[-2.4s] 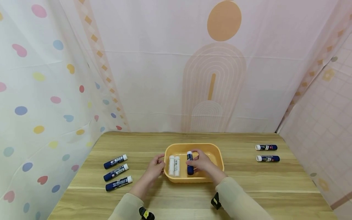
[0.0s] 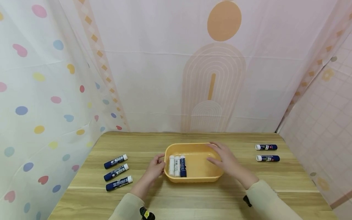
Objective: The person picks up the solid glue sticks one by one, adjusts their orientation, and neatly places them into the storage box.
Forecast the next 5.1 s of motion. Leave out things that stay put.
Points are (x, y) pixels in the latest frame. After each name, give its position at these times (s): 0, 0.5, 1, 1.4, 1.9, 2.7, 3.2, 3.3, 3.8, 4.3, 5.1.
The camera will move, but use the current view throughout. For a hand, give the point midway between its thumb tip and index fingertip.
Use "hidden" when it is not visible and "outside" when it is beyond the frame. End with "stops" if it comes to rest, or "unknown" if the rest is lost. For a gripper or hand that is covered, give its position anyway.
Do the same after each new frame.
blue glue stick with white end: (268, 158) (268, 158) (268, 158) (268, 159) (267, 159) (264, 154) (258, 157) (256, 156) (240, 155) (218, 153) (196, 161)
right hand: (198, 151) (233, 150) (249, 154) (253, 155) (253, 156) (250, 151) (245, 148) (243, 148) (230, 146) (208, 145) (186, 153)

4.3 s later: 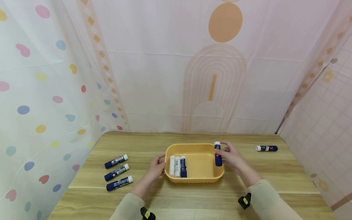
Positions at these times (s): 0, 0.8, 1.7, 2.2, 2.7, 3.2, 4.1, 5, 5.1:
blue glue stick with white end: (218, 154) (197, 161) (191, 166) stops
right hand: (208, 145) (187, 154) (180, 159) (179, 159) (183, 157) (195, 153) (239, 143) (250, 148) (251, 149)

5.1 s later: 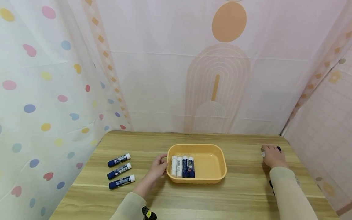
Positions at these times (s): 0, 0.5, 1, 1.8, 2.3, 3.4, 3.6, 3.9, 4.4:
blue glue stick with white end: (271, 152) (268, 156) (262, 159) (240, 157) (222, 159) (198, 165) stops
right hand: (254, 150) (254, 153) (250, 154) (230, 150) (211, 152) (186, 160) stops

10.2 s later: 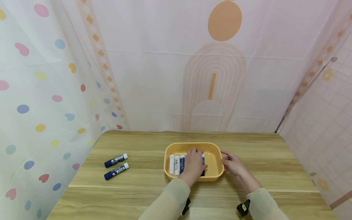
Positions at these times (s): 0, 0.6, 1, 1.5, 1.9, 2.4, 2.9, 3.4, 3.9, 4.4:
blue glue stick with white end: (117, 171) (117, 171) (117, 171) (117, 171) (117, 171) (117, 171) (118, 171) (123, 166) (134, 165) (150, 161)
left hand: (197, 158) (197, 157) (187, 151) (151, 152) (129, 161) (117, 165) (115, 166) (119, 160) (128, 156) (143, 152)

